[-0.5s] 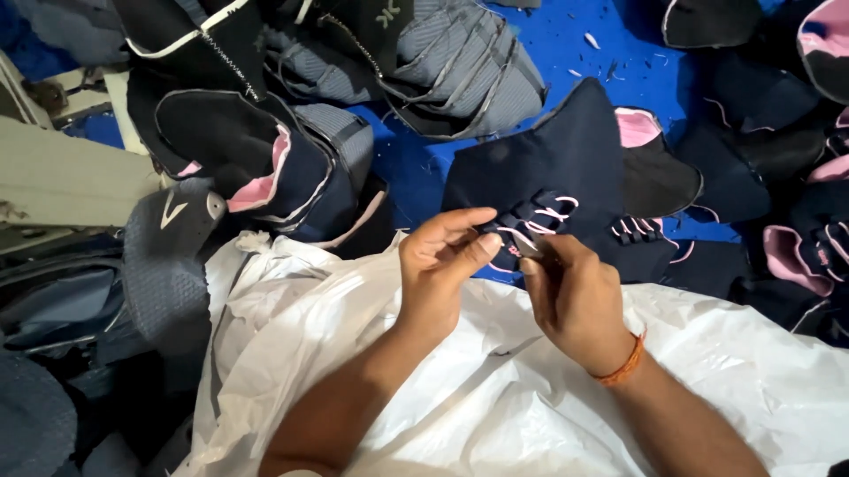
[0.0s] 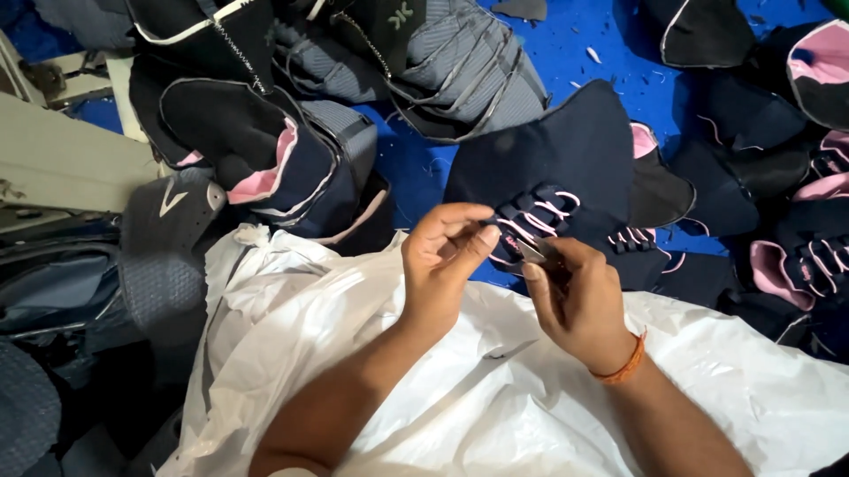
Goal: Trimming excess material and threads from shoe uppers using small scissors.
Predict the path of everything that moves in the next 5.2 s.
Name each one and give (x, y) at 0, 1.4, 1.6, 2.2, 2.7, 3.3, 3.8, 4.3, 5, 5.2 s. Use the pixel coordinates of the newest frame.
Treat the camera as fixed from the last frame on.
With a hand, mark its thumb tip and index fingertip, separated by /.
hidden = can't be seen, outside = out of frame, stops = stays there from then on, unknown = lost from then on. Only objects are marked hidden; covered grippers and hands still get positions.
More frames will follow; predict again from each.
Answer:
small metal thread scissors: (532, 252) (524, 244) (637, 229) (616, 189) (595, 181) (608, 187) (583, 214) (554, 138) (678, 167) (731, 170)
navy shoe upper with pink laces and lining: (544, 179) (542, 194) (512, 174) (522, 213) (516, 203) (515, 198) (507, 236) (515, 116) hidden hidden
left hand: (494, 234)/(488, 213) (495, 228)/(485, 231) (455, 196)/(451, 198) (472, 209)/(478, 193) (435, 171)/(468, 201) (451, 173)/(473, 189) (491, 247)/(497, 216) (484, 139)/(493, 104) (635, 361)/(647, 357) (567, 188)/(577, 177)
right hand: (528, 268)/(556, 244) (522, 264)/(539, 239) (578, 215)/(619, 204) (589, 195)/(584, 207) (599, 187)/(563, 212) (598, 187)/(585, 201) (540, 228)/(542, 223) (544, 154)/(542, 149) (661, 160)/(641, 158) (717, 154)/(696, 149)

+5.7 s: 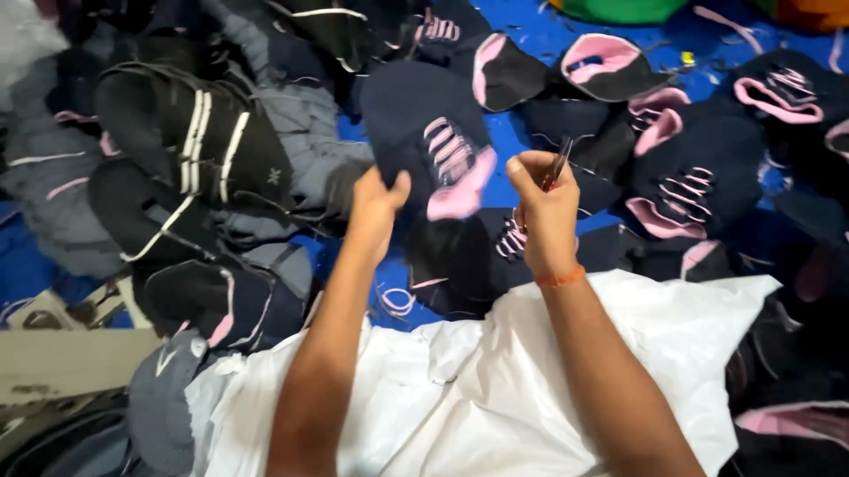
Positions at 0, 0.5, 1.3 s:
small metal thread scissors: (557, 167) (465, 269) (455, 244)
navy shoe upper with pink laces and lining: (427, 139) (392, 303) (399, 287)
left hand: (411, 175)/(412, 160) (377, 345)/(372, 296) (374, 329)/(381, 292)
right hand: (515, 163)/(520, 162) (439, 308)/(440, 283) (439, 271)/(430, 246)

